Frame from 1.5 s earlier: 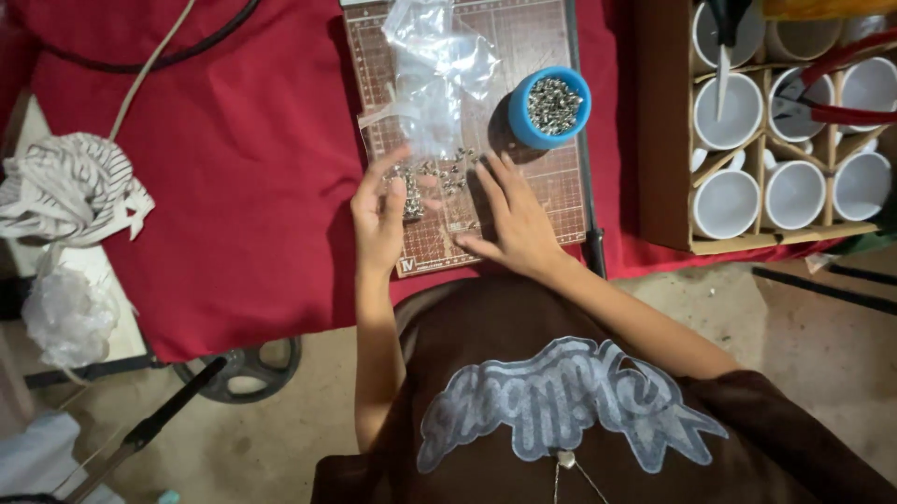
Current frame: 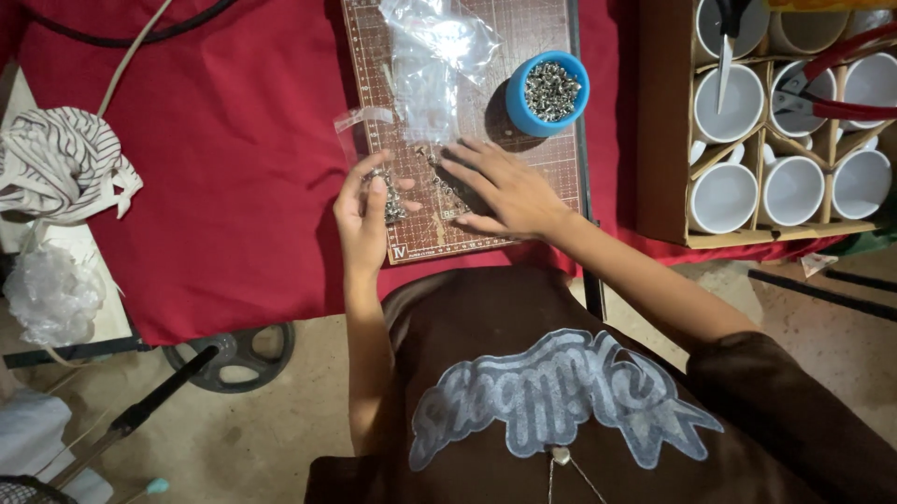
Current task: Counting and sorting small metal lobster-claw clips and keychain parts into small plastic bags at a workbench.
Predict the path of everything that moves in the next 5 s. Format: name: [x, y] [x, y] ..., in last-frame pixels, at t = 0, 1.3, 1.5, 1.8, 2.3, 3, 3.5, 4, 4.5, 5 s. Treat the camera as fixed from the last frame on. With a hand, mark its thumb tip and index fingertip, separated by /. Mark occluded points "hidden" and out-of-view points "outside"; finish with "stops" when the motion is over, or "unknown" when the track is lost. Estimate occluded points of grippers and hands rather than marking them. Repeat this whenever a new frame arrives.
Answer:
small clear bag of metal clips: [378, 175] [375, 168] [376, 172] [380, 170] [388, 168] [390, 171] [395, 168] stops
handful of small metal clips: [446, 182] [468, 173] [467, 172] [453, 167] [466, 168] [486, 170] [455, 167] [477, 150] [503, 131] [501, 144]
left hand: [378, 179]/[387, 156] [373, 174]/[384, 152] [374, 179]/[383, 155] [379, 177]/[387, 155] [389, 174]/[397, 151] [388, 174]/[398, 153] [393, 171]/[401, 151] stops
right hand: [458, 219]/[446, 162] [473, 216]/[466, 137] [471, 234]/[467, 148] [449, 215]/[431, 183] [456, 193]/[436, 172] [464, 209]/[458, 148] [445, 176]/[453, 159] [461, 86]/[466, 118] [483, 105]/[492, 125] [479, 122]/[461, 131]

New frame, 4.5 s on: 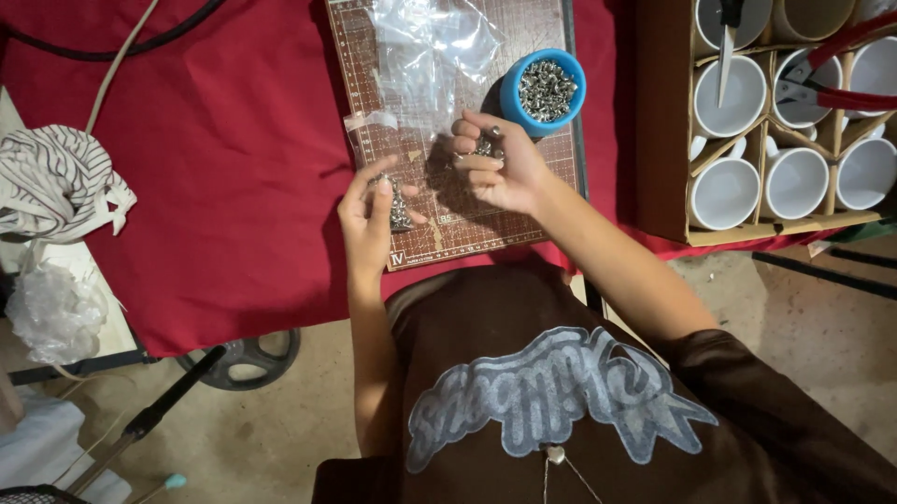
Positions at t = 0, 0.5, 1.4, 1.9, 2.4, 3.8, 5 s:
small clear bag of metal clips: [388, 178] [389, 180] [395, 179] [402, 183] [407, 178] [379, 191] [387, 181]
handful of small metal clips: [485, 147] [484, 161] [483, 187] [430, 114] [426, 131] hidden hidden
left hand: [386, 182]/[393, 161] [387, 182]/[395, 162] [395, 180]/[404, 161] [428, 205]/[419, 166] [433, 204]/[424, 162] [417, 176]/[399, 171] [422, 182]/[411, 168]
right hand: [470, 112]/[480, 133] [468, 130]/[450, 139] [477, 153]/[451, 169] [400, 97]/[399, 124] [431, 145]/[402, 141] [476, 213]/[492, 155] [439, 209]/[426, 169]

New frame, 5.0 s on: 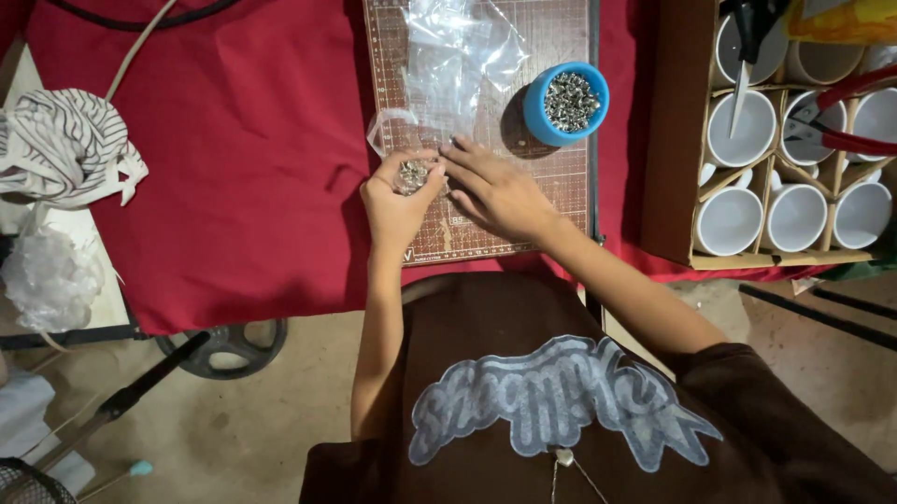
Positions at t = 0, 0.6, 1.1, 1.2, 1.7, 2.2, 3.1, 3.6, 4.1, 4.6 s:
small clear bag of metal clips: [405, 165] [403, 165] [400, 163] [402, 162] [405, 162] [423, 172] [449, 170] [412, 172] stops
small bunch of metal clips: hidden [490, 175] [479, 173] [481, 170] [493, 158] [506, 145] hidden hidden hidden hidden
left hand: [439, 169]/[429, 154] [437, 167]/[429, 157] [432, 164]/[425, 162] [435, 164]/[426, 164] [436, 166]/[430, 164] [457, 185]/[448, 176] [484, 194]/[474, 162] [449, 160]/[445, 151] [451, 164]/[446, 150] [451, 170]/[433, 168]
right hand: [454, 197]/[444, 156] [497, 200]/[496, 143] [492, 196]/[472, 176] [495, 192]/[475, 175] [497, 176]/[468, 163] [504, 138]/[497, 123] [472, 143]/[465, 132] [515, 193]/[503, 154] [484, 183]/[480, 164] [430, 175]/[404, 157]

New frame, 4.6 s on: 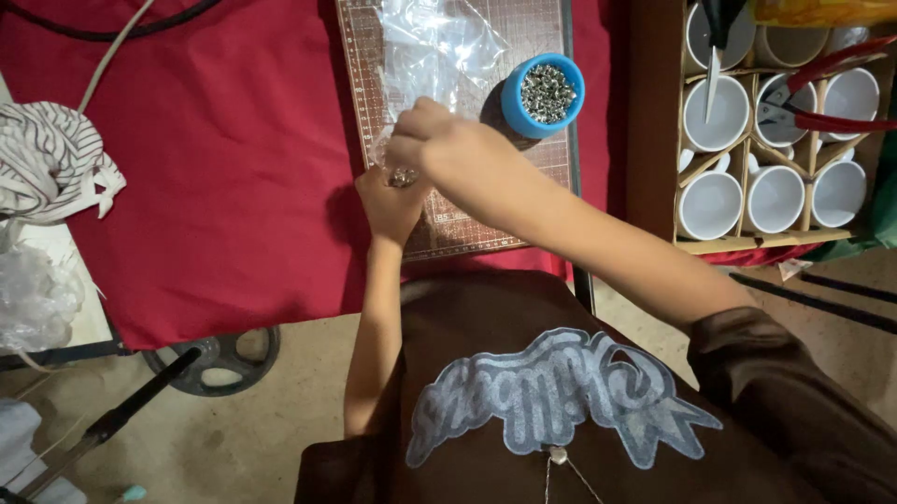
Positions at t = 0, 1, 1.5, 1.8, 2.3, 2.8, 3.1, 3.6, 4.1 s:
small clear bag of metal clips: [401, 171] [409, 161] [427, 151] [437, 139] [460, 142] [469, 165] [466, 148] [467, 136] [488, 104]
left hand: [438, 165]/[420, 163] [432, 175]/[419, 133] [452, 174]/[441, 134] [454, 163]/[445, 118] [429, 111]/[437, 92] [430, 134]/[444, 123] [452, 132]/[437, 93] [454, 138]/[450, 97] [456, 137]/[446, 114]
right hand: [415, 167]/[388, 150] [475, 169]/[468, 153] [419, 109]/[427, 83] [460, 137]/[481, 82] [482, 107]/[463, 93] [509, 128]/[486, 140] [512, 128]/[493, 137] [485, 145]/[474, 124] [492, 130]/[492, 103]

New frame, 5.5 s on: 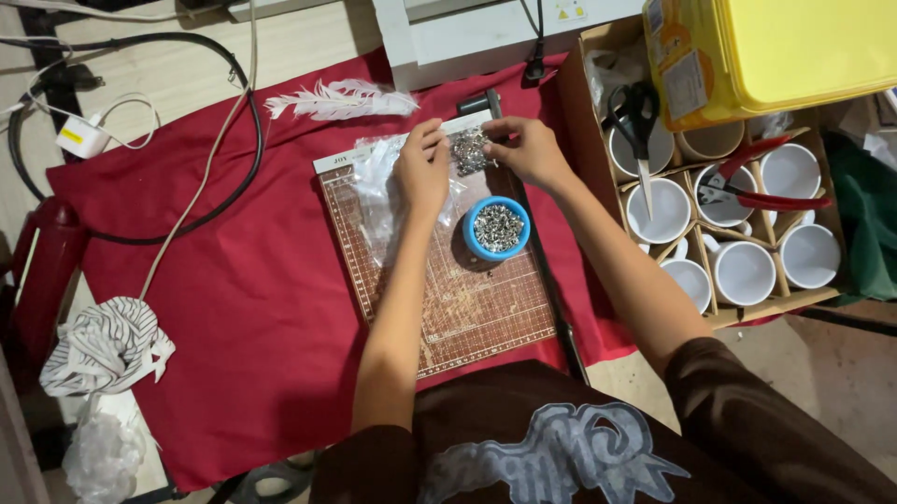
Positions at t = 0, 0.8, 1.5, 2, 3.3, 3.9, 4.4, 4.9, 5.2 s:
stack of empty clear plastic bags: [381, 189] [381, 189] [374, 187] [368, 206] [326, 220] [284, 277] [287, 318] stops
single small metal clip: hidden hidden hidden hidden hidden [474, 276] [464, 292] [528, 271] [549, 253]
left hand: [446, 141]/[437, 122] [453, 145]/[435, 120] [400, 202]/[385, 164] [352, 249]/[317, 229] [344, 244]/[310, 228] [291, 288]/[275, 281] [277, 316]/[212, 324] [452, 146]/[432, 109] [475, 145]/[457, 124]
right hand: [488, 150]/[488, 131] [486, 149]/[495, 123] [477, 166]/[478, 142] [404, 255]/[373, 214] [356, 251]/[340, 208] [481, 287]/[484, 268] [471, 297]/[475, 286] [536, 275]/[542, 274] [561, 256]/[555, 244]

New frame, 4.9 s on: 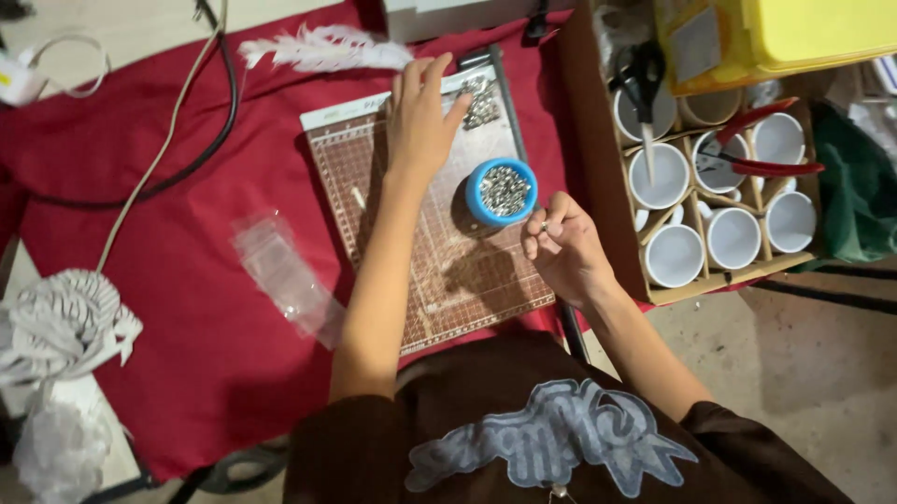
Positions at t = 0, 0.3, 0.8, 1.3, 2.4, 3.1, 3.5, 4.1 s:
small clear bag of metal clips: [479, 104] [482, 103] [455, 115] [414, 177] [422, 257] [406, 271] [406, 267] [398, 268]
single small metal clip: [542, 224] [561, 208] [545, 195] hidden hidden hidden hidden hidden
left hand: [464, 92]/[445, 50] [483, 96]/[465, 73] [453, 112]/[452, 95] [424, 208]/[412, 159] [410, 258]/[410, 248] [397, 255]/[409, 245] [394, 257]/[403, 240] [380, 250]/[388, 236]
right hand: [551, 228]/[556, 227] [574, 211]/[567, 199] [557, 198]/[553, 190] [480, 195]/[477, 177] [434, 248]/[432, 238] [417, 284]/[412, 269] [410, 266]/[410, 248] [403, 265]/[398, 260]

